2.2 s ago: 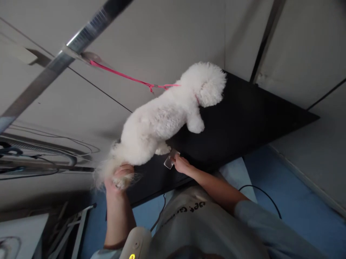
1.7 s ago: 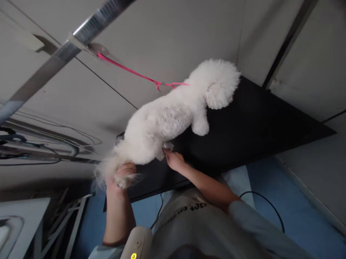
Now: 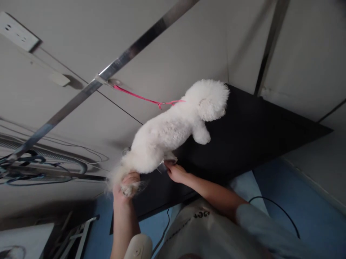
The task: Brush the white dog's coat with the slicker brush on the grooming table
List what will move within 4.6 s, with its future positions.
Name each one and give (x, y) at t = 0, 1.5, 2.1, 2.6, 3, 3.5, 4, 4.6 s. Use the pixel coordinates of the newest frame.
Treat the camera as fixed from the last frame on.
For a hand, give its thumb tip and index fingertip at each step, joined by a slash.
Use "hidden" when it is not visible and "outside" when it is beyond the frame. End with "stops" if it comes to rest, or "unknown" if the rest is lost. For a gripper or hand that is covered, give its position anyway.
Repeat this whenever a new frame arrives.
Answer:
slicker brush with wooden handle: (164, 166) (171, 162) (164, 164) (175, 181) (175, 174) (178, 168) (171, 168) (171, 167)
fluffy white dog: (169, 129) (170, 129) (165, 135) (166, 138) (164, 139) (166, 137) (164, 138) (162, 139)
left hand: (133, 171)/(126, 172) (138, 166)/(132, 170) (135, 172)/(128, 176) (136, 175)/(127, 178) (134, 175)/(128, 179) (134, 178)/(128, 179) stops
right hand: (171, 170)/(166, 162) (175, 171)/(170, 162) (169, 171)/(168, 165) (173, 180)/(176, 181) (174, 172)/(178, 173) (180, 168)/(182, 168) (175, 166)/(178, 166) (178, 170)/(176, 167)

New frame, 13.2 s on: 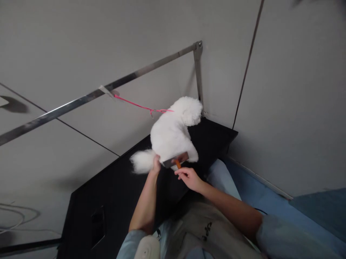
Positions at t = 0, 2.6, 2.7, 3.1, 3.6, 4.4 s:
slicker brush with wooden handle: (176, 161) (199, 178) (195, 175) (193, 166) (178, 136) (190, 132)
fluffy white dog: (170, 135) (177, 132) (177, 132) (174, 133) (176, 131) hidden
pink grooming leash: (144, 108) (144, 108) (144, 108) (133, 131) (149, 127) (143, 122)
left hand: (159, 151)/(165, 150) (158, 135)/(156, 131) unknown
right hand: (179, 179)/(176, 180) (202, 177)/(203, 181) (200, 175)/(200, 178) (194, 163)/(195, 165) (185, 130)/(186, 131) (196, 132)/(196, 132)

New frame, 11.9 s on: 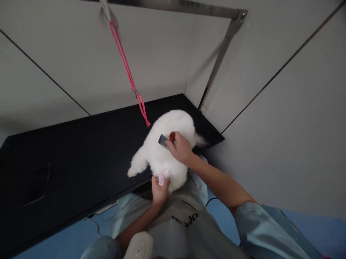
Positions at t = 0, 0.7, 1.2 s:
slicker brush with wooden handle: hidden (173, 173) (188, 156)

